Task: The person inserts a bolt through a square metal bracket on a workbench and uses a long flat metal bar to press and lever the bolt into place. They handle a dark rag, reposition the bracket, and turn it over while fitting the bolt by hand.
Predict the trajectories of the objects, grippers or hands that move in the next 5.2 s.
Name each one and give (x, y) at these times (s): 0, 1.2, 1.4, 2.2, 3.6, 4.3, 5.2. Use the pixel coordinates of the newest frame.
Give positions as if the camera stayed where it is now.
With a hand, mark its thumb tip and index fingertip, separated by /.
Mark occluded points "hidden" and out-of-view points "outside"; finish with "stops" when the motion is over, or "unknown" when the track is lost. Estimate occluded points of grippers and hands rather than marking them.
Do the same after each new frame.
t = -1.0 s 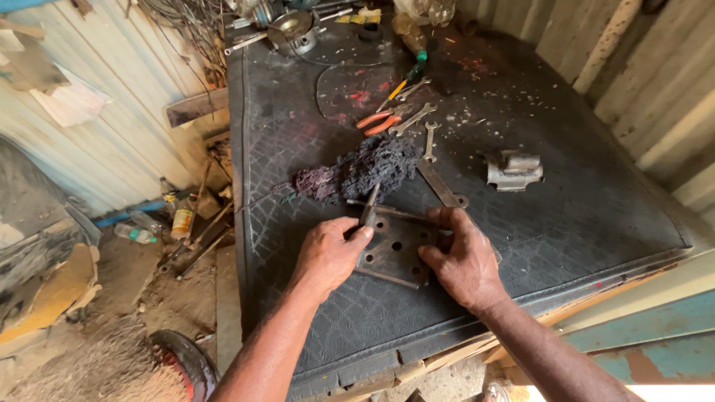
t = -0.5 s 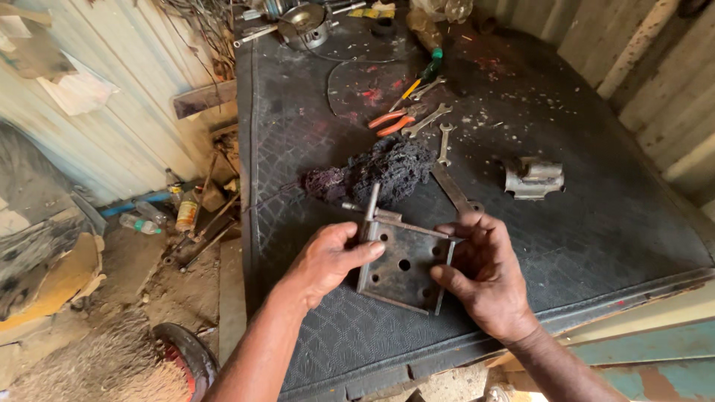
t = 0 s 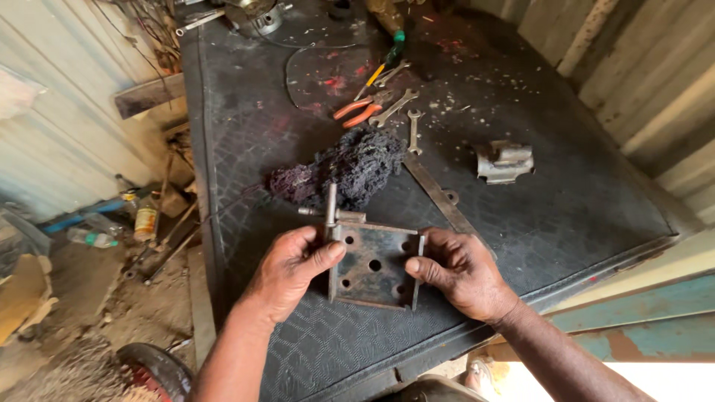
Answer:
square metal bracket with holes and a bolt: (374, 265) (381, 246) (374, 221) (389, 250) (385, 272) (376, 251) (373, 247)
left hand: (341, 249)/(347, 247) (349, 233)/(336, 233) (335, 245)/(320, 256) (351, 300)/(363, 297) (419, 359)/(406, 328) (345, 269)/(340, 272) (332, 254)/(329, 254)
right hand: (409, 266)/(405, 257) (420, 236)/(432, 191) (452, 223)/(449, 194) (418, 257)/(423, 244) (436, 264)/(449, 236) (417, 266)/(424, 233) (420, 253)/(418, 230)

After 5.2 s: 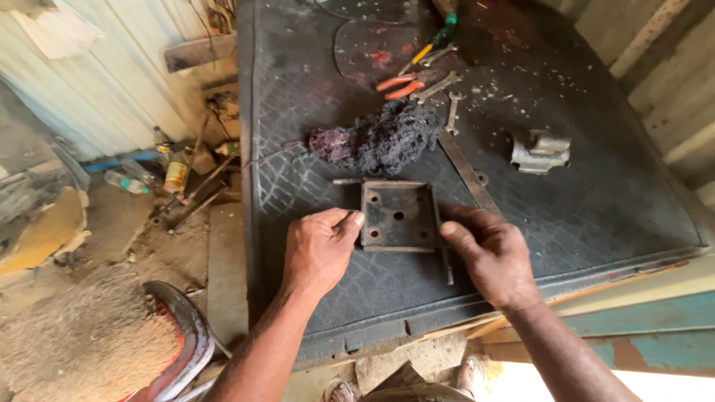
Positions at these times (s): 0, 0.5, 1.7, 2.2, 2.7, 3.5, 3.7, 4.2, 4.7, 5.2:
left hand: (359, 215)/(355, 216) (363, 200)/(353, 205) (367, 200)/(364, 196) (367, 208)/(368, 199) (361, 213)/(351, 194) (342, 199)/(342, 191) (358, 196)/(352, 191) (370, 205)/(357, 213) (364, 206)/(355, 213) (366, 203)/(360, 196)
right hand: (444, 227)/(444, 206) (459, 218)/(457, 201) (458, 205)/(463, 179) (463, 226)/(447, 206) (490, 209)/(501, 175) (435, 217)/(443, 188) (442, 212)/(454, 184) (425, 225)/(434, 193) (422, 230)/(430, 196) (425, 229)/(434, 200)

